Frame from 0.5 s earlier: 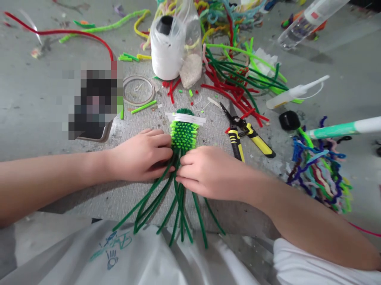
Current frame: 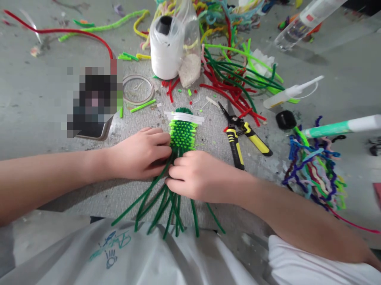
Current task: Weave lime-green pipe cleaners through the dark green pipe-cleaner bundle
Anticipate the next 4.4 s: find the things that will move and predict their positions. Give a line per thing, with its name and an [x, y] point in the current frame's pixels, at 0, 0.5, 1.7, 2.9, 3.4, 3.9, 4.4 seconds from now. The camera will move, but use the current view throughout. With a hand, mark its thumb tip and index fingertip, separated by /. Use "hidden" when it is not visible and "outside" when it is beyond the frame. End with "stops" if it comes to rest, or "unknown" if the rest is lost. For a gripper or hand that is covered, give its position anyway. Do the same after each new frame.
right hand: [170, 179]/[174, 184] [181, 184]/[183, 186] [178, 167]/[185, 168] [174, 178]/[180, 183] [171, 188]/[178, 194] [164, 198]/[172, 198] [156, 215]/[159, 217]

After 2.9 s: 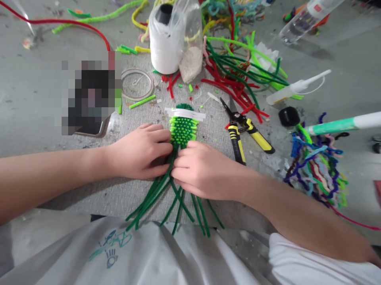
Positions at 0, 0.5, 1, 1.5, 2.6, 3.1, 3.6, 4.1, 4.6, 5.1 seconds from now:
left hand: [168, 160]/[158, 160] [167, 159]/[159, 159] [168, 159]/[159, 160] [168, 159]/[164, 155] [177, 165]/[179, 154] [172, 163]/[173, 167] [170, 159]/[176, 166] [171, 162]/[177, 164] [172, 158]/[177, 164] [171, 153]/[167, 166]
right hand: [174, 176]/[181, 181] [171, 186]/[178, 193] [164, 197]/[173, 197] [156, 214]/[159, 215] [180, 182]/[187, 185] [177, 186]/[184, 189] [178, 184]/[175, 177] [178, 186]/[176, 179] [174, 182]/[176, 182] [167, 175]/[174, 180]

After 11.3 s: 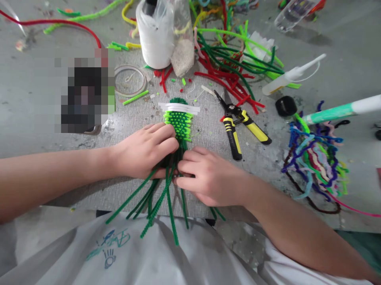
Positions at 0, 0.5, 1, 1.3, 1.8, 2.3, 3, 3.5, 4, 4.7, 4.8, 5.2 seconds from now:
left hand: [168, 161]/[170, 154] [173, 164]/[172, 154] [176, 166]/[172, 155] [179, 165]/[171, 155] [180, 165]/[173, 154] [178, 161]/[172, 154] [180, 161]/[171, 154] [176, 160]/[172, 152] [177, 159]/[172, 151] [168, 147]/[173, 145] [165, 146]/[173, 145] [165, 158]/[163, 141]
right hand: [185, 181]/[182, 184] [181, 170]/[180, 178] [167, 171]/[190, 175] [164, 171]/[191, 167] [172, 169]/[188, 147] [175, 177]/[183, 148] [182, 161]/[191, 149] [194, 172]/[188, 154] [180, 169]/[179, 154] [159, 165]/[157, 169] [160, 167]/[155, 172] [162, 167]/[163, 169]

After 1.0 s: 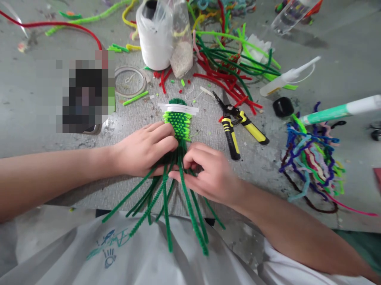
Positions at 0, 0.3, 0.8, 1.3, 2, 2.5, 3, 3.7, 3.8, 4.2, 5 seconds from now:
left hand: [175, 165]/[171, 154] [178, 164]/[170, 154] [178, 164]/[172, 153] [176, 160]/[171, 153] [178, 160]/[170, 153] [175, 159]/[170, 152] [175, 159]/[171, 150] [167, 146]/[172, 145] [164, 145]/[172, 145] [163, 157]/[162, 140] [128, 98]/[122, 107]
right hand: [166, 170]/[188, 174] [163, 170]/[189, 166] [171, 168]/[186, 147] [173, 175]/[181, 147] [181, 160]/[189, 149] [193, 171]/[187, 153] [179, 168]/[177, 153] [158, 165]/[156, 168] [159, 166]/[154, 171] [161, 166]/[162, 169] [165, 153]/[164, 154]

